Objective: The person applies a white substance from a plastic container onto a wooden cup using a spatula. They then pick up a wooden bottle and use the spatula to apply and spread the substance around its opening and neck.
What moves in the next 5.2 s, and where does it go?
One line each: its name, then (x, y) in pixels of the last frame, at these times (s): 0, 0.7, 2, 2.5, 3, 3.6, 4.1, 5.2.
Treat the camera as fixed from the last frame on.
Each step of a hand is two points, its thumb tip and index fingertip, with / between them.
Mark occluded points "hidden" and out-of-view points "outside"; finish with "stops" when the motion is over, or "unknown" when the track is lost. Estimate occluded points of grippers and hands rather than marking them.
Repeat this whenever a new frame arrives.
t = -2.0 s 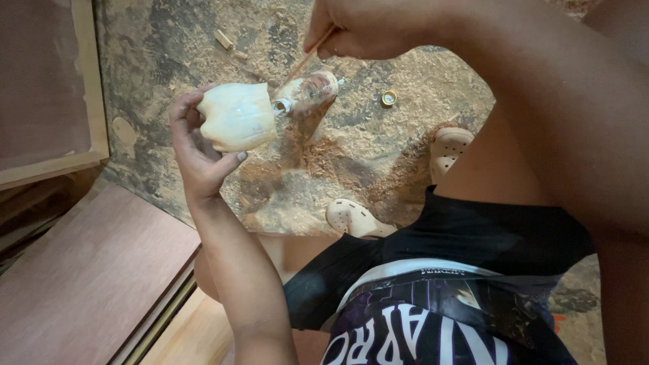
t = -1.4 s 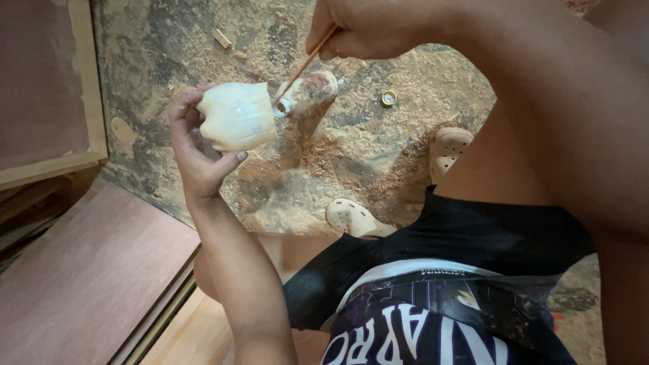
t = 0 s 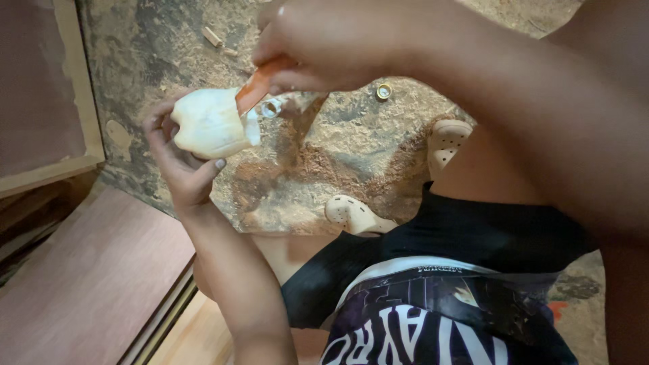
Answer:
cut-off white plastic bottle cup: (213, 123) (210, 128) (197, 149) (199, 155) (198, 156) (220, 149) (223, 167) (208, 167)
flat orange wooden spatula: (259, 84) (263, 97) (234, 139) (241, 149) (225, 160) (222, 160) (226, 170) (212, 166)
left hand: (225, 157)/(172, 108) (219, 161)/(166, 113) (199, 178)/(151, 125) (197, 182)/(156, 129) (194, 173)/(161, 124) (192, 172)/(183, 117) (197, 197)/(198, 129) (193, 202)/(171, 129)
right hand: (272, 91)/(277, 73) (281, 104)/(291, 81) (282, 135)/(279, 117) (293, 142)/(320, 141) (288, 173)/(281, 153) (266, 181)/(274, 163) (261, 176)/(272, 161) (242, 167)/(253, 157)

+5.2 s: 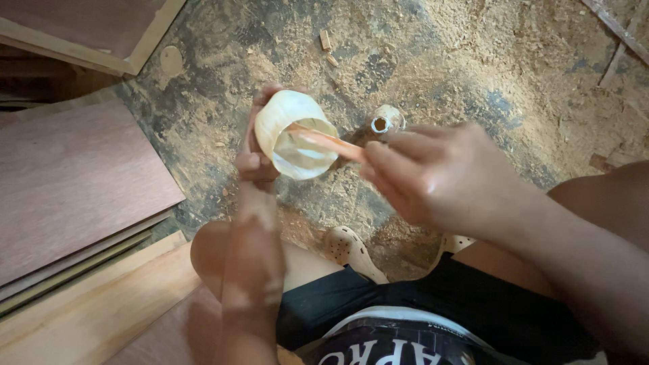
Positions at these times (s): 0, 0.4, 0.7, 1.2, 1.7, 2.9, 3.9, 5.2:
cut-off white plastic bottle cup: (296, 135) (294, 132) (302, 134) (303, 128) (299, 130) (298, 118) (298, 116) (294, 104)
flat orange wooden spatula: (333, 144) (330, 155) (337, 156) (354, 157) (342, 158) (351, 135) (349, 123) (365, 92)
left hand: (270, 160)/(279, 84) (272, 159)/(275, 78) (265, 160)/(267, 104) (265, 146)/(268, 91) (284, 155)/(279, 82) (285, 148)/(272, 80) (285, 145)/(274, 77) (285, 138)/(263, 67)
right hand: (363, 158)/(370, 153) (356, 179)/(364, 163) (359, 173)/(365, 165) (373, 163)/(376, 167) (370, 174)/(376, 163) (375, 154)/(387, 142) (372, 145)/(389, 135) (386, 114)/(392, 91)

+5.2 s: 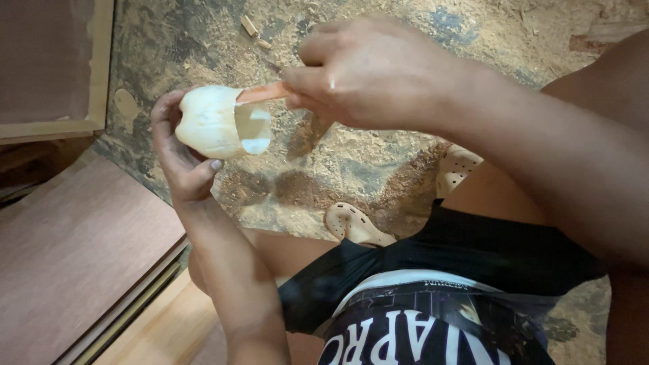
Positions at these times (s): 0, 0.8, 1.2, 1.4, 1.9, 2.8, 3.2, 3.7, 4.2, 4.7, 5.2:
cut-off white plastic bottle cup: (222, 122) (217, 117) (211, 117) (211, 118) (214, 119) (209, 118) (209, 119) (214, 119) (224, 115) (222, 112) (232, 110)
flat orange wooden spatula: (266, 92) (284, 85) (290, 79) (281, 98) (279, 84) (277, 116) (277, 112) (270, 105) (276, 106) (275, 98) (289, 95)
left hand: (221, 159)/(179, 96) (224, 152)/(174, 98) (218, 153)/(166, 103) (218, 152)/(165, 103) (220, 152)/(166, 107) (218, 146)/(159, 107) (214, 147)/(158, 106) (219, 152)/(171, 103) (226, 148)/(182, 100) (228, 145)/(181, 99) (232, 147)/(195, 97)
right hand: (295, 108)/(295, 82) (318, 83)/(325, 71) (342, 73)/(336, 65) (338, 86)/(336, 81) (326, 80)/(326, 73) (324, 113)/(321, 109) (330, 104)/(329, 101) (332, 101)/(318, 87) (315, 114)/(296, 90) (312, 109)/(299, 83) (327, 97)/(300, 77)

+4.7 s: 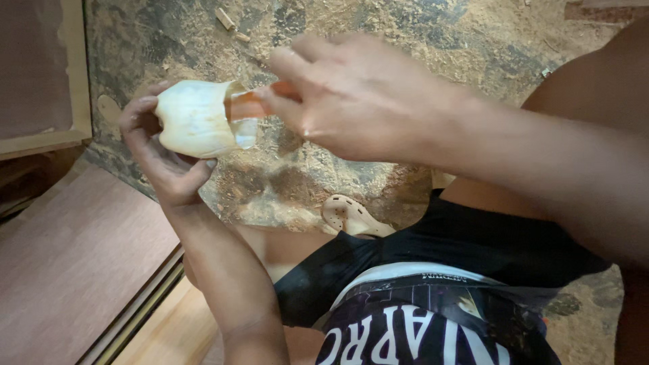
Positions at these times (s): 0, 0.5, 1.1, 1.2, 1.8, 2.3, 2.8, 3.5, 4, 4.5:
cut-off white plastic bottle cup: (204, 119) (215, 115) (227, 113) (230, 113) (231, 113) (228, 109) (232, 112) stops
flat orange wooden spatula: (253, 102) (269, 98) (278, 94) (282, 93) (281, 95) (285, 91) (277, 89) (273, 94) (282, 98) (279, 93)
left hand: (213, 152)/(159, 109) (219, 153)/(173, 105) (233, 150)/(188, 101) (234, 149)/(190, 99) (238, 149)/(192, 99) (233, 146)/(186, 96) (236, 148)/(192, 98) stops
right hand: (294, 111)/(278, 84) (310, 97)/(279, 78) (318, 91)/(288, 86) (319, 95)/(271, 93) (318, 94)/(289, 93) (333, 89)/(327, 78) (312, 87)/(285, 81) (310, 99)/(275, 88) (329, 94)/(291, 91) (320, 89)/(279, 82)

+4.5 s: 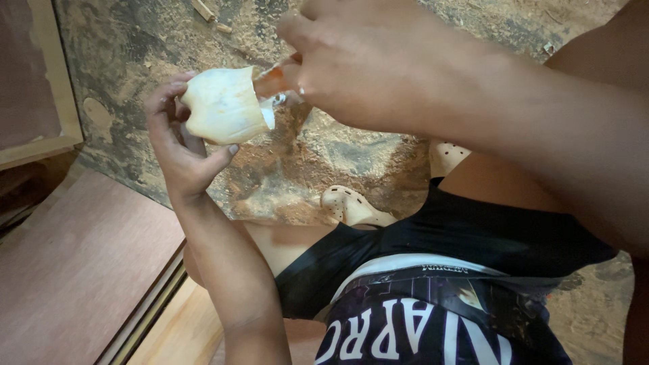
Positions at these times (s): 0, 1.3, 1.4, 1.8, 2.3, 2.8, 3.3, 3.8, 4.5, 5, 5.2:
right hand: (315, 76)/(271, 70) (326, 81)/(267, 76) (314, 86)/(270, 77) (333, 83)/(317, 69) (319, 95)/(299, 79) (313, 96)/(300, 80) (313, 92)/(289, 76) (317, 92)/(295, 78) (330, 88)/(318, 74) (318, 99)/(311, 88) (332, 92)/(326, 80)

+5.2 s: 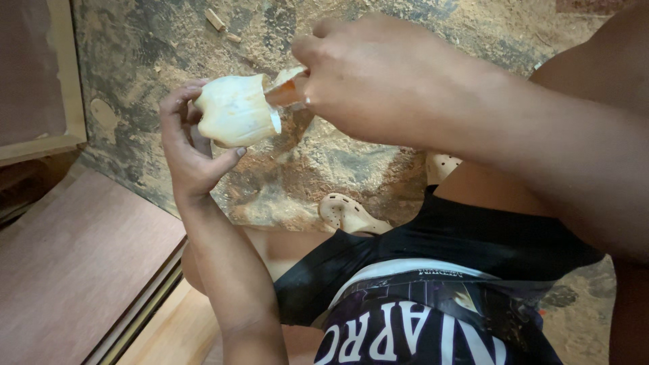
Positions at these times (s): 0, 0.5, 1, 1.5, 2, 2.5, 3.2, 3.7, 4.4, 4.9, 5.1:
right hand: (339, 97)/(333, 85) (335, 101)/(325, 89) (335, 105)/(330, 91) (327, 96)/(318, 83) (321, 97)/(301, 83) (319, 99)/(305, 87) (331, 95)/(314, 82) (347, 103)/(340, 92) (336, 91)/(324, 88) (348, 94)/(346, 90) (352, 94)/(346, 87)

